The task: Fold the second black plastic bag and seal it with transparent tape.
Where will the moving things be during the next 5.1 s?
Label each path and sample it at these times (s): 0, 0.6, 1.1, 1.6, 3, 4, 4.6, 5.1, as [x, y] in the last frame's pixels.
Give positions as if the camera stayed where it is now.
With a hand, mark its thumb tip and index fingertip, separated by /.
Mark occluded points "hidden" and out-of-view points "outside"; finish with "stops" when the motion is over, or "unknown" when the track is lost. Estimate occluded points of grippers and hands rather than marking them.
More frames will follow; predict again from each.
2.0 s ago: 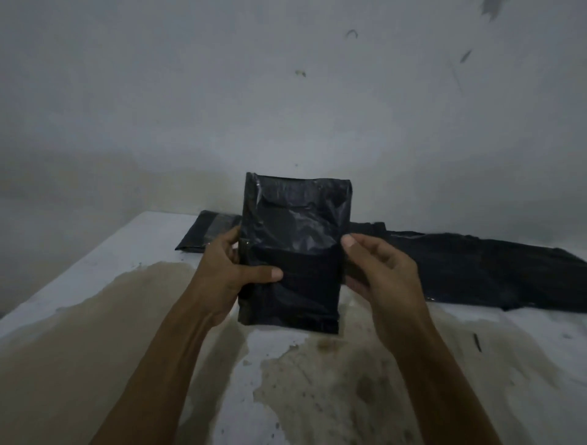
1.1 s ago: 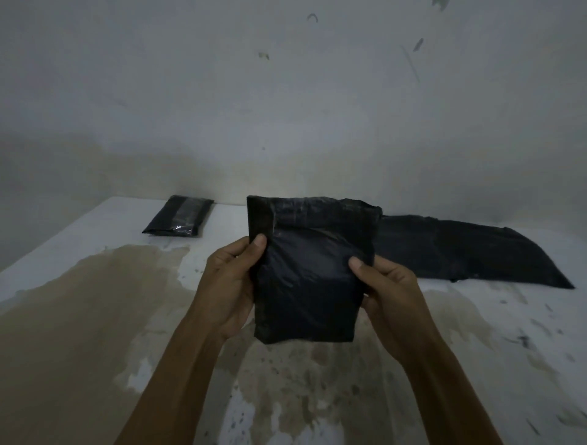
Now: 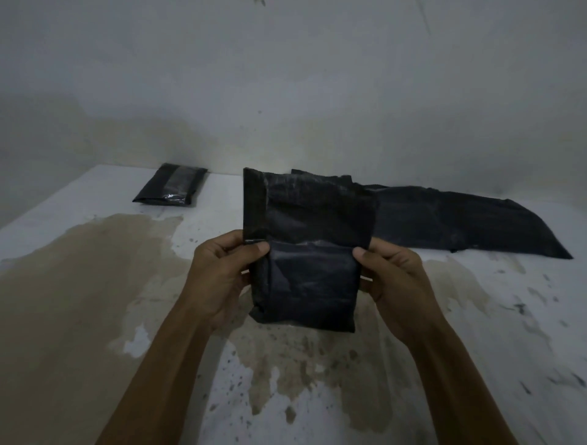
small black plastic bag: [307, 250] [309, 257] [316, 290] [311, 286] [304, 272] [309, 261] [294, 286] [289, 304]
left hand: [267, 249]/[272, 237] [268, 249]/[274, 237] [274, 276]/[281, 244] [246, 268]/[262, 271] [238, 224]/[246, 227] [286, 290]/[275, 242] [255, 298]/[250, 285] [244, 318]/[222, 311]
right hand: [359, 250]/[341, 244] [362, 252]/[344, 244] [369, 259]/[363, 264] [387, 233]/[347, 245] [333, 295]/[334, 260] [341, 286]/[333, 254] [325, 309]/[339, 256] [316, 322]/[334, 279]

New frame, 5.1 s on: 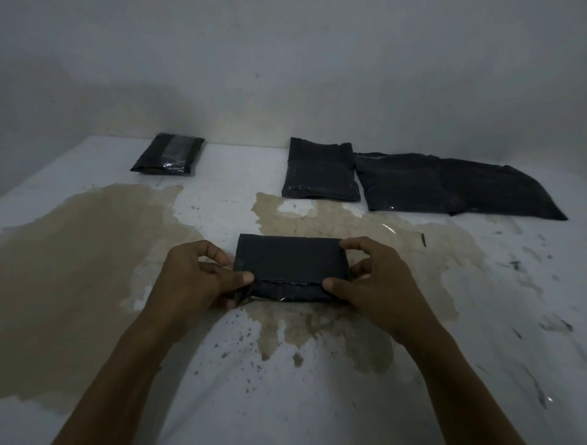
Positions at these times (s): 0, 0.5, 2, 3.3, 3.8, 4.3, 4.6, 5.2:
strip of transparent tape: hidden hidden [391, 267] [421, 254] [355, 205] [288, 260] [286, 270] [284, 276]
left hand: [250, 275]/[228, 269] [250, 279]/[254, 264] [368, 206]/[374, 207] [415, 166]/[409, 169] [302, 132]/[291, 135] [218, 253]/[209, 243] [213, 268]/[211, 266] [216, 275]/[212, 276]
right hand: [320, 278]/[337, 238] [315, 282]/[321, 256] [420, 247]/[408, 233] [426, 253]/[417, 227] [414, 274]/[398, 264] [363, 261]/[357, 262] [345, 262]/[350, 270] [337, 272]/[347, 272]

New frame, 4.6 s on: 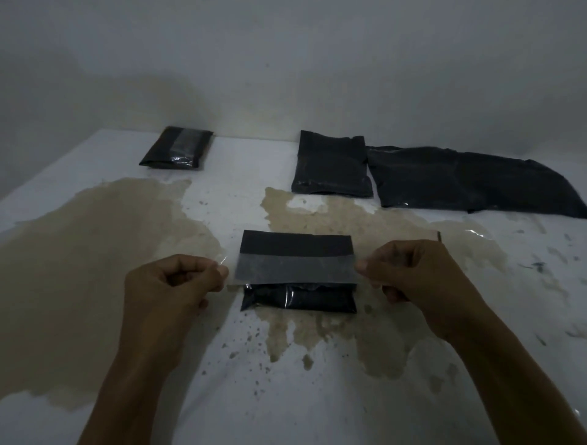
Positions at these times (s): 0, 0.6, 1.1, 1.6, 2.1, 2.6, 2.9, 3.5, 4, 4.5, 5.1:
small black plastic bag: [297, 271] [297, 271] [297, 271] [297, 271] [300, 271] [297, 272] [296, 272] [296, 272] [296, 272] [297, 273] [296, 258]
strip of transparent tape: [295, 270] [294, 275] [294, 280] [296, 281] [303, 283] [301, 284] [299, 284] [298, 282] [298, 283] [299, 282] [315, 273]
left hand: [221, 266]/[218, 264] [223, 274]/[220, 274] [231, 282]/[222, 282] [228, 276]/[208, 266] [308, 288]/[318, 220] [323, 293]/[325, 236] [313, 293]/[308, 225] [271, 291]/[262, 218] [262, 294]/[259, 213] [329, 295]/[338, 231] [331, 287]/[342, 229]
right hand: [358, 263]/[363, 271] [349, 273]/[359, 272] [343, 281]/[356, 276] [344, 281]/[357, 276] [343, 279]/[359, 277] [340, 276]/[359, 279] [329, 286]/[358, 280] [329, 288]/[356, 277] [327, 289]/[355, 277] [326, 289]/[358, 280] [385, 260]/[379, 267]

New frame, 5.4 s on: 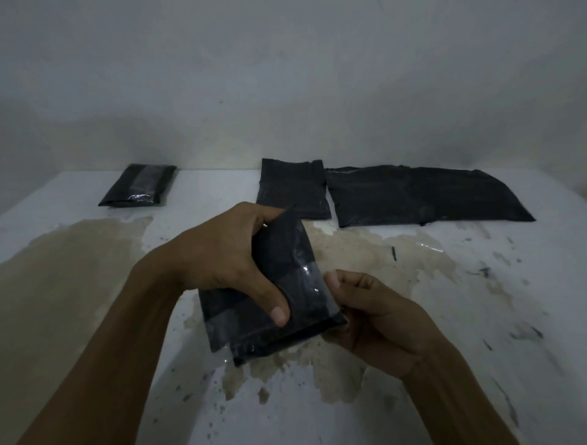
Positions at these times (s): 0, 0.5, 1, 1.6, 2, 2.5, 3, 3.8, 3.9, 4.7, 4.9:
small black plastic bag: [269, 289] [290, 288] [293, 294] [265, 280] [282, 273] [332, 216] [308, 237] [317, 235] [317, 235] [303, 255] [303, 263]
strip of transparent tape: [275, 305] [290, 303] [296, 309] [275, 298] [288, 290] [326, 232] [300, 249] [297, 261] [298, 261] [298, 278] [300, 284]
left hand: [297, 315]/[305, 244] [300, 321]/[326, 257] [297, 334]/[318, 244] [304, 298]/[302, 238] [298, 285]/[297, 222] [272, 253]/[253, 242] [237, 223]/[246, 225] [243, 234]/[248, 231] [240, 231]/[250, 230] [262, 288]/[272, 268] [264, 278]/[275, 272]
right hand: [328, 287]/[315, 295] [322, 314]/[288, 321] [326, 329]/[281, 332] [321, 276]/[313, 253] [337, 266]/[324, 260] [367, 247]/[353, 238] [334, 265]/[324, 248] [333, 272]/[326, 231] [332, 272]/[327, 231] [326, 279]/[323, 243] [322, 278]/[319, 251]

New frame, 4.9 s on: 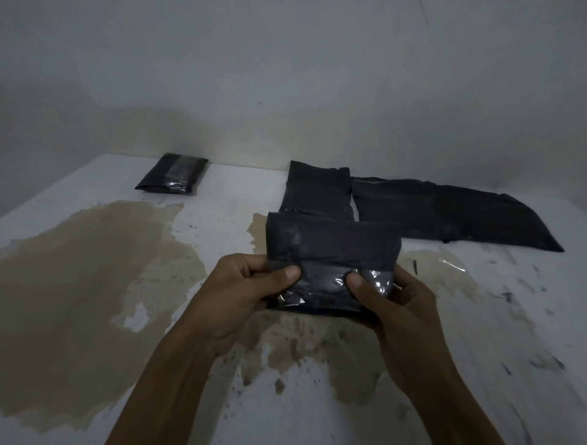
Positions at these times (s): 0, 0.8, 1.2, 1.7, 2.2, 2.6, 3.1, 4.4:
small black plastic bag: [332, 263] [331, 267] [337, 264] [336, 260] [332, 262] [338, 273] [287, 258] [310, 271]
strip of transparent tape: [328, 283] [330, 283] [333, 277] [330, 275] [326, 278] [345, 283] [265, 273] [271, 281]
left hand: [296, 272]/[304, 269] [290, 301]/[299, 289] [296, 306]/[307, 297] [280, 280]/[289, 284] [272, 275]/[278, 260] [332, 292]/[330, 262] [250, 266]/[264, 253] [291, 289]/[283, 255]
right hand: [352, 279]/[350, 253] [358, 280]/[354, 259] [364, 274]/[355, 259] [362, 278]/[356, 257] [358, 280]/[358, 255] [333, 287]/[354, 277] [362, 271]/[373, 255] [342, 288]/[339, 269]

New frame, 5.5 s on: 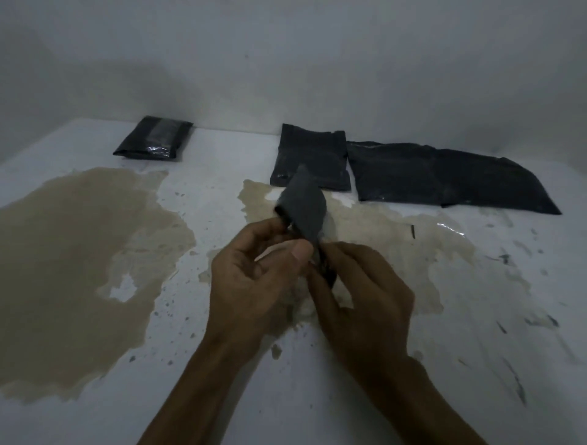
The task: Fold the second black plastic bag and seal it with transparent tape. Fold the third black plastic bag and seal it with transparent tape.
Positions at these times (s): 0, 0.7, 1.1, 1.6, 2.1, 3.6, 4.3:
small black plastic bag: [305, 216] [216, 172] [209, 154] [200, 160] [198, 145] [207, 139] [207, 139]
strip of transparent tape: hidden [241, 174] [222, 152] [213, 162] [212, 137] [220, 139] [220, 139]
flat black plastic bag: [312, 158] [312, 158] [312, 158] [312, 158] [312, 158] [314, 157] [300, 152]
left hand: [313, 249]/[300, 223] [203, 199]/[201, 181] [171, 194]/[149, 169] [165, 204]/[157, 188] [167, 206]/[156, 187] [287, 152]/[280, 156] [301, 161]/[276, 147]
right hand: [312, 260]/[323, 243] [259, 184]/[253, 185] [235, 157]/[232, 155] [219, 154]/[228, 149] [202, 168]/[202, 154] [324, 213]/[324, 223] [341, 205]/[338, 205]

